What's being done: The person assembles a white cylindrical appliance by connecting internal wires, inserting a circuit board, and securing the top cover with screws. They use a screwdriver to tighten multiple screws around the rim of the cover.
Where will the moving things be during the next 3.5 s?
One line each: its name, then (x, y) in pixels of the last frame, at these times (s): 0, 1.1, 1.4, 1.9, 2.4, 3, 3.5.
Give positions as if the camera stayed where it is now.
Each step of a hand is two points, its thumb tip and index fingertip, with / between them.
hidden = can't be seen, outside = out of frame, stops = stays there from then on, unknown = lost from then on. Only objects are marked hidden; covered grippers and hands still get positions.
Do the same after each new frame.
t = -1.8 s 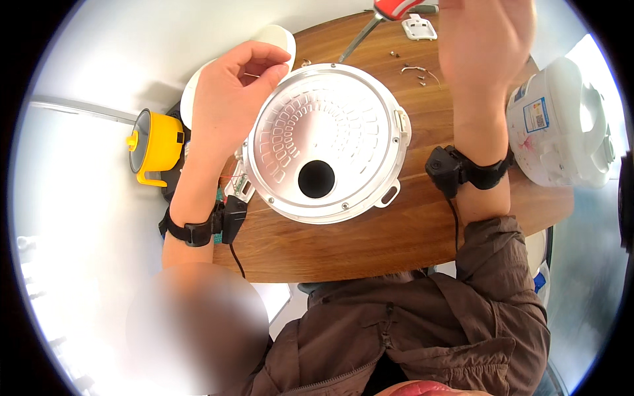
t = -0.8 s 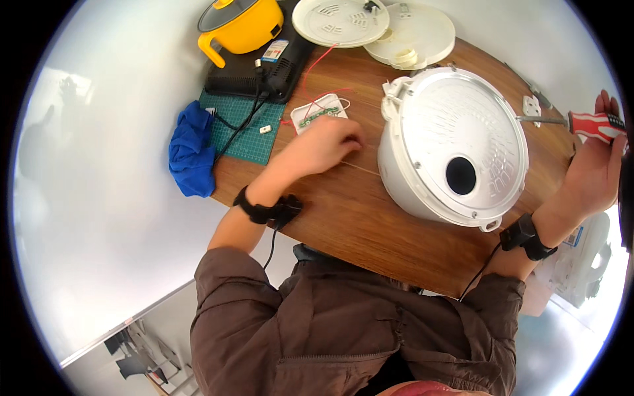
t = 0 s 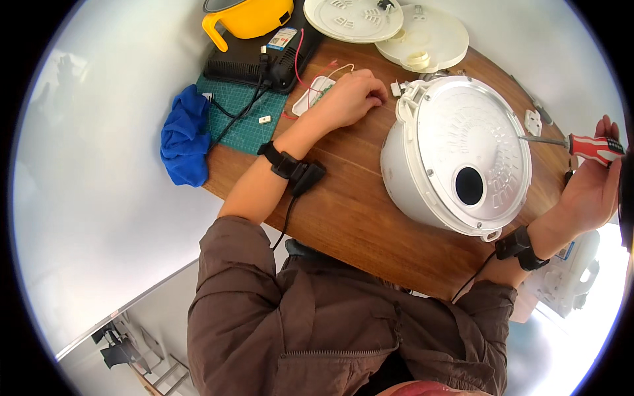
stars-and-stripes handled screwdriver: (580, 147) (534, 163) (533, 157) (538, 157) (545, 162) stops
left hand: (379, 100)/(382, 95) (448, 112)/(467, 95) (445, 98)/(468, 100) (443, 97)/(466, 102) (452, 102)/(467, 102) stops

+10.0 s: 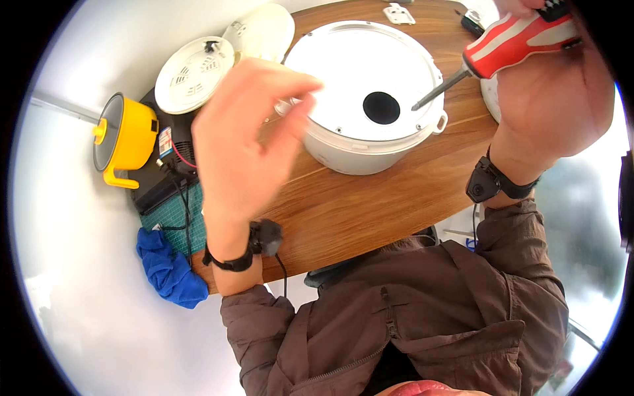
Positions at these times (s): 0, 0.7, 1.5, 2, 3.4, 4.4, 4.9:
stars-and-stripes handled screwdriver: hidden (482, 65) (479, 66) (465, 50) (447, 34) (463, 43) (450, 32)
small metal screw: (418, 127) (422, 125) (419, 125) (410, 113) hidden hidden hidden
left hand: (303, 98)/(310, 77) (391, 143)/(404, 123) (390, 142)/(400, 121) (380, 131)/(392, 110) (387, 122)/(388, 100) (401, 109)/(393, 102) (401, 112)/(392, 98)

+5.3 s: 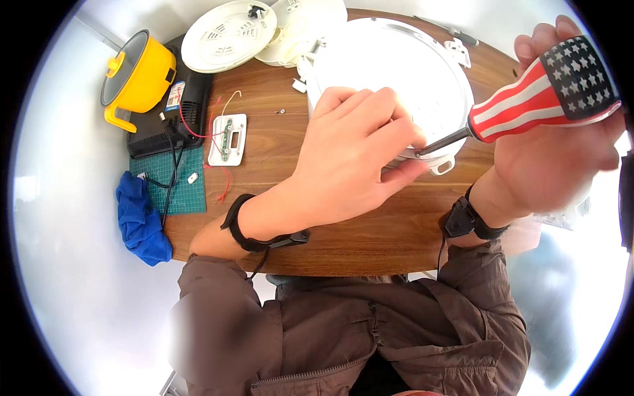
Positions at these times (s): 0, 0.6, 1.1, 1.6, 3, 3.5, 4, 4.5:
stars-and-stripes handled screwdriver: (515, 107) (510, 98) (511, 104) (509, 103) (512, 102) (522, 128) (515, 105) (516, 114)
left hand: (408, 165)/(414, 147) (405, 163)/(411, 146) (401, 160)/(408, 146) (399, 161)/(408, 146) (396, 159)/(406, 144) (397, 155)/(405, 144) (404, 155)/(410, 146) (408, 155)/(410, 146)

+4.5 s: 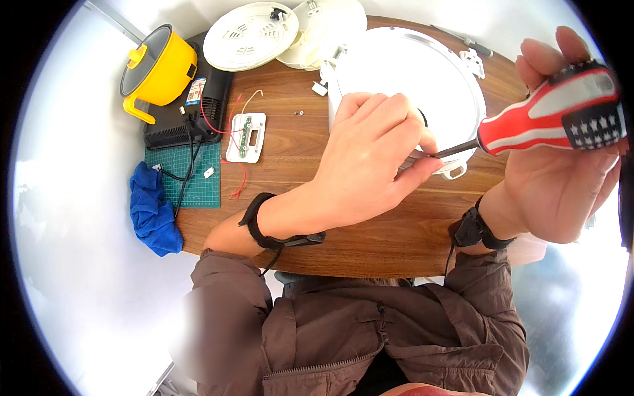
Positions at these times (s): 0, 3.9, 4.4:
stars-and-stripes handled screwdriver: (525, 125) hidden (548, 78)
white cylindrical rice cooker body: (406, 97) (406, 97) (429, 110)
left hand: (422, 161)/(425, 152) (321, 64)/(321, 38) (381, 143)/(373, 52)

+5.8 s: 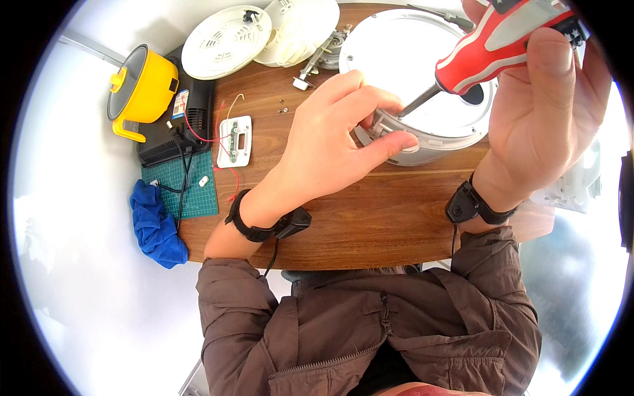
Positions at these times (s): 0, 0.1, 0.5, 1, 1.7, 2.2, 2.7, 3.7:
stars-and-stripes handled screwdriver: (477, 55) (475, 56) (472, 59) (447, 66) (470, 58) (472, 62) (462, 56) (471, 53)
left hand: (400, 140)/(396, 109) (401, 140)/(396, 111) (406, 145)/(400, 115) (415, 149)/(400, 116) (410, 147)/(404, 115) stops

